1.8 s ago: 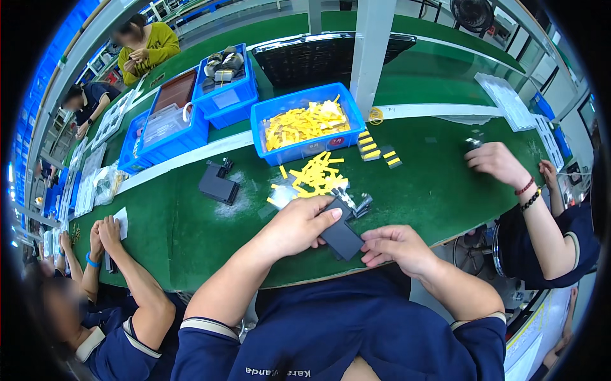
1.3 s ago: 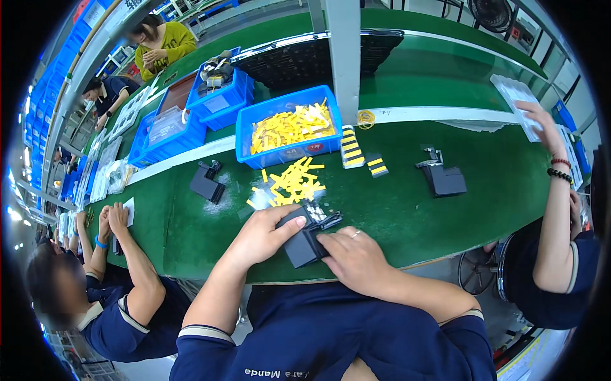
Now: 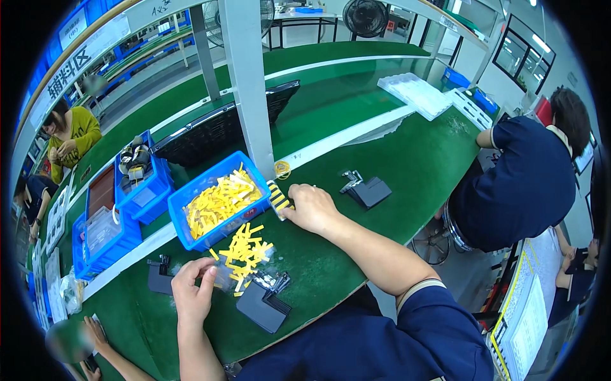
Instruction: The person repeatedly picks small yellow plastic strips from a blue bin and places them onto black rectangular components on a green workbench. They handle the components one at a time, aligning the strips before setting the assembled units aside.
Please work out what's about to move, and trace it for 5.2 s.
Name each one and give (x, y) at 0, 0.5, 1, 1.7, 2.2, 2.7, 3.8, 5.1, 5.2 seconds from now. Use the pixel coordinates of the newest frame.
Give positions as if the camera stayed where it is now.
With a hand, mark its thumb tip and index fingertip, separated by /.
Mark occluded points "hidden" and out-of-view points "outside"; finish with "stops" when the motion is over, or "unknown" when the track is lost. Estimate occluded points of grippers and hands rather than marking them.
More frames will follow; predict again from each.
yellow and black striped adhesive sheet: (278, 198) (280, 203) (280, 203) (284, 205) (284, 205) (283, 206) (192, 259) (214, 263) (215, 266)
left hand: (213, 268)/(210, 261) (212, 265)/(211, 261) (205, 253)/(203, 250) (207, 242)/(204, 239) (209, 250)/(207, 247) (217, 251)/(215, 248) (217, 255)/(205, 241) (214, 260)/(214, 252) (215, 261)/(214, 253)
right hand: (283, 211)/(296, 198) (296, 189)/(307, 189) (392, 129)/(393, 129) (298, 189)/(309, 185) (299, 182)/(303, 184) (298, 182)/(303, 187) (251, 234)/(242, 230) (247, 243)/(239, 237) (246, 249)/(238, 242)

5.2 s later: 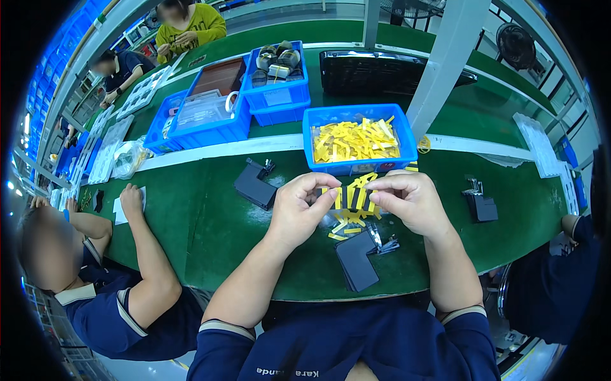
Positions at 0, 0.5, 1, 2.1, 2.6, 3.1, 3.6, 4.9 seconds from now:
black L-shaped component: (357, 259) (357, 259) (357, 259) (357, 259) (366, 262) (363, 227) (363, 228) (357, 229)
yellow and black striped adhesive sheet: (350, 198) (353, 203) (352, 185) (395, 177) (405, 177) (391, 191) (390, 194) (375, 220)
left hand: (334, 193)/(335, 186) (334, 198)/(336, 191) (328, 185)/(328, 177) (319, 205)/(317, 199) (368, 280)/(364, 220) (360, 214)/(361, 206) (359, 216)/(361, 202) (352, 209)/(357, 202)
right hand: (374, 197)/(368, 187) (375, 202)/(370, 191) (360, 201)/(356, 183) (373, 190)/(373, 173) (386, 181)/(385, 167) (375, 198)/(378, 187) (376, 202)/(374, 190) (381, 211)/(384, 206)

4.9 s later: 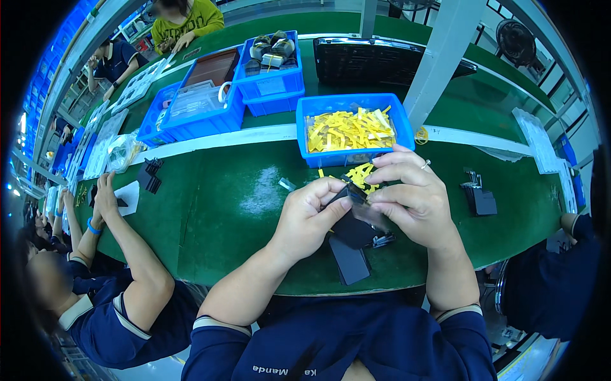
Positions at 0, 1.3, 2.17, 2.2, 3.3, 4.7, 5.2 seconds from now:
black L-shaped component: (351, 221) (347, 219) (349, 203) (349, 204) (347, 202) (273, 175) (250, 180)
yellow and black striped adhesive sheet: (370, 211) (377, 209) (351, 161) (351, 162) (357, 169) (387, 161) (368, 175)
left hand: (346, 201)/(351, 193) (347, 201)/(351, 193) (344, 198)/(338, 184) (344, 199)/(338, 185) (351, 203)/(344, 189) (263, 153)/(257, 147) (340, 194)/(341, 174)
right hand: (376, 203)/(380, 196) (389, 186)/(383, 183) (381, 179)/(384, 166) (381, 179)/(383, 166) (362, 204)/(365, 189) (380, 166)/(384, 177) (365, 181)/(363, 172)

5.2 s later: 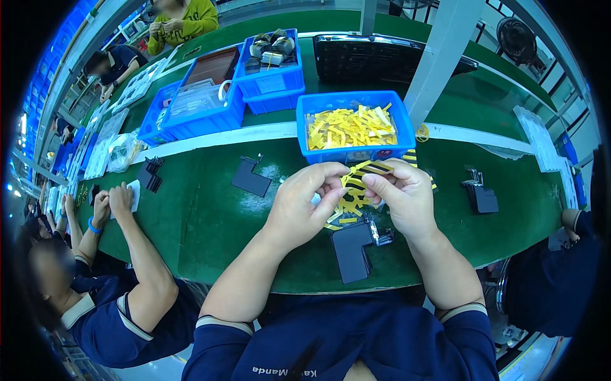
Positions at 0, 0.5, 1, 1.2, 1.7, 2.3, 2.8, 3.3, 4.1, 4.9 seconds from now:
black L-shaped component: (351, 251) (351, 251) (356, 226) (358, 216) (357, 218) (362, 219) (357, 214) (357, 208) (355, 202) (349, 200)
yellow and black striped adhesive sheet: (368, 172) (391, 160) (400, 170) (385, 180) (384, 181) (376, 185) (381, 192) (401, 156) (356, 164) (360, 166)
left hand: (341, 192)/(342, 172) (308, 196)/(307, 185) (361, 232)/(356, 192) (350, 202)/(353, 190) (351, 204)/(352, 191) (357, 208)/(355, 193) (346, 198)/(349, 184) (347, 194)/(349, 182) (347, 194)/(343, 181) (350, 199)/(344, 185)
right hand: (366, 179)/(364, 169) (387, 163)/(385, 160) (385, 174)/(388, 161) (375, 187)/(375, 175) (375, 187)/(371, 178) (365, 193)/(366, 182) (378, 191)/(375, 179) (393, 171)/(395, 154) (382, 177)/(379, 166) (364, 197)/(367, 181)

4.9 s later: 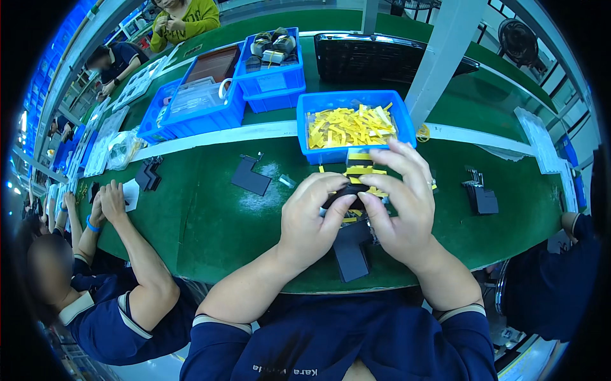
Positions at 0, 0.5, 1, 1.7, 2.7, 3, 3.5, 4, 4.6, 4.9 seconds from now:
black L-shaped component: (349, 200) (359, 210) (362, 212) (349, 219) (249, 174) stops
black L-shaped component: (351, 251) (351, 251) (351, 251) (351, 251) (351, 251) (351, 251) (362, 244) (359, 219) (359, 220) (362, 224)
yellow and black striped adhesive sheet: (360, 166) (374, 178) (367, 175) (371, 177) (367, 176) (393, 163) (401, 167) (382, 181) (380, 183) (375, 183)
left hand: (350, 199)/(344, 184) (359, 213)/(358, 201) (349, 204)/(349, 188) (342, 197)/(351, 175) (346, 195)/(346, 175) (310, 197)/(308, 183) (365, 262)/(362, 205) (356, 202)/(359, 197) (357, 204)/(359, 195) (356, 206)/(355, 193)
right hand: (364, 197)/(368, 180) (366, 211)/(372, 203) (377, 189)/(373, 142) (367, 189)/(365, 181) (359, 188)/(358, 181) (381, 171)/(379, 165) (387, 168)/(387, 159) (373, 188)/(373, 178) (372, 189)/(370, 182) (365, 192)/(368, 178)

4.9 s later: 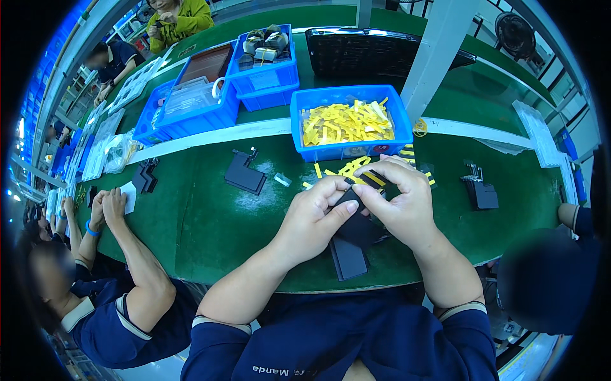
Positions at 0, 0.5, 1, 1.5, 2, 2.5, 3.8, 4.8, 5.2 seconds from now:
black L-shaped component: (357, 222) (352, 214) (347, 217) (347, 199) (344, 197) (343, 195) (352, 208) (350, 224) (326, 207)
yellow and black striped adhesive sheet: (371, 179) (364, 176) (376, 193) (352, 162) (348, 162) (350, 163) (370, 178) (384, 190) (373, 171)
left hand: (352, 203)/(351, 190) (347, 196)/(349, 186) (346, 202)/(350, 195) (341, 189)/(338, 178) (340, 191)/(332, 177) (337, 192)/(331, 179) (355, 208)/(353, 194) (343, 200)/(348, 189) (320, 176)/(322, 157)
right hand: (361, 189)/(364, 175) (370, 189)/(369, 172) (391, 172)/(393, 164) (384, 176)/(384, 157) (378, 181)/(379, 162) (378, 174)/(373, 163) (360, 205)/(367, 195) (367, 200)/(362, 194) (367, 176)/(366, 160)

